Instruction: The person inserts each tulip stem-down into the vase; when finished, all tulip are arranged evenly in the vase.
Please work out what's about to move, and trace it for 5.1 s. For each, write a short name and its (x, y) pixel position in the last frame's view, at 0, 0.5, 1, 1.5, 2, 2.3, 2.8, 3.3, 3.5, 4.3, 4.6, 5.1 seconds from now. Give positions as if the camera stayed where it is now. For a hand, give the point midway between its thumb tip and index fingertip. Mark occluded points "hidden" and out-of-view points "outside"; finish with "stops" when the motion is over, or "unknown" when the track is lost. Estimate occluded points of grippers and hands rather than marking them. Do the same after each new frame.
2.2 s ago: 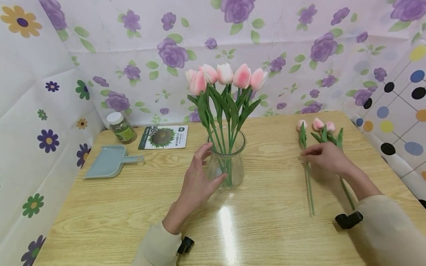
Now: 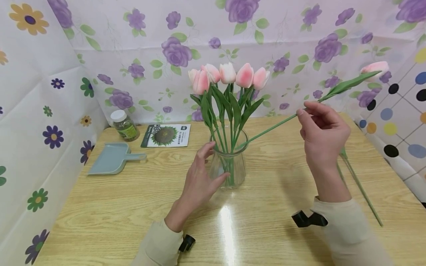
pink tulip with green stem: (314, 103) (316, 102) (300, 97) (266, 104) (245, 114) (235, 118) (222, 126) stops
right hand: (297, 108) (291, 111) (275, 113) (250, 121) (237, 128) (230, 133) (226, 141) (256, 131) (275, 124) (328, 134) (329, 144) (329, 154)

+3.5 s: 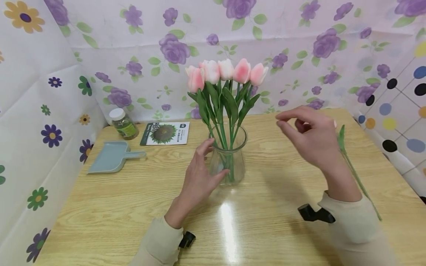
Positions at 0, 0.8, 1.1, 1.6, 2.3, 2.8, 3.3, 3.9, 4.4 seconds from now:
pink tulip with green stem: (335, 161) (335, 161) (335, 161) (335, 161) (336, 160) (326, 156) (318, 151) (316, 137) (320, 122)
right hand: (274, 121) (326, 130) (328, 140) (328, 150) (323, 155) (314, 152) (309, 148) (307, 134) (310, 118)

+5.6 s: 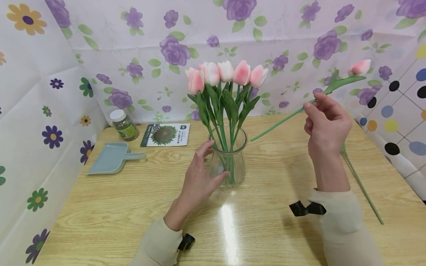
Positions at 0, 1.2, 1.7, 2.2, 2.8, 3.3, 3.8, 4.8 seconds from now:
pink tulip with green stem: (312, 103) (304, 82) (297, 85) (281, 93) (247, 108) (234, 116) (232, 122) (231, 122)
right hand: (303, 99) (285, 94) (278, 99) (264, 107) (237, 124) (231, 133) (229, 138) (278, 114)

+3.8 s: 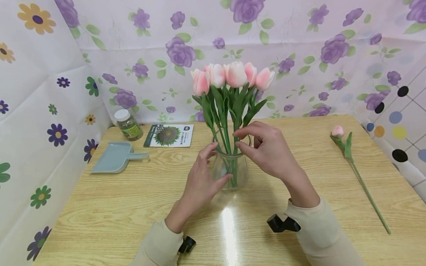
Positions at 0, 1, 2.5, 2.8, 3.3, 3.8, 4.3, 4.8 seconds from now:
pink tulip with green stem: (354, 168) (354, 168) (354, 168) (357, 167) (351, 168) (346, 154) (341, 134) (338, 123)
right hand: (233, 141) (284, 116) (347, 159) (344, 166) (338, 165) (334, 150) (331, 131) (327, 120)

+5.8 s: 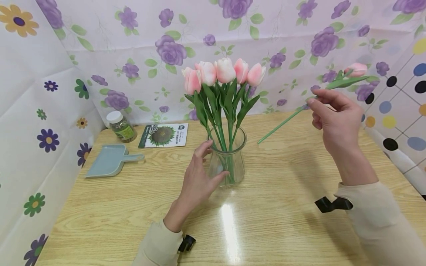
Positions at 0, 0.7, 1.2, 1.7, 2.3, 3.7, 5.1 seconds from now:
pink tulip with green stem: (316, 98) (310, 80) (294, 76) (273, 89) (258, 96) (240, 127) (252, 128)
right hand: (305, 97) (293, 87) (274, 91) (256, 104) (245, 112) (234, 135) unknown

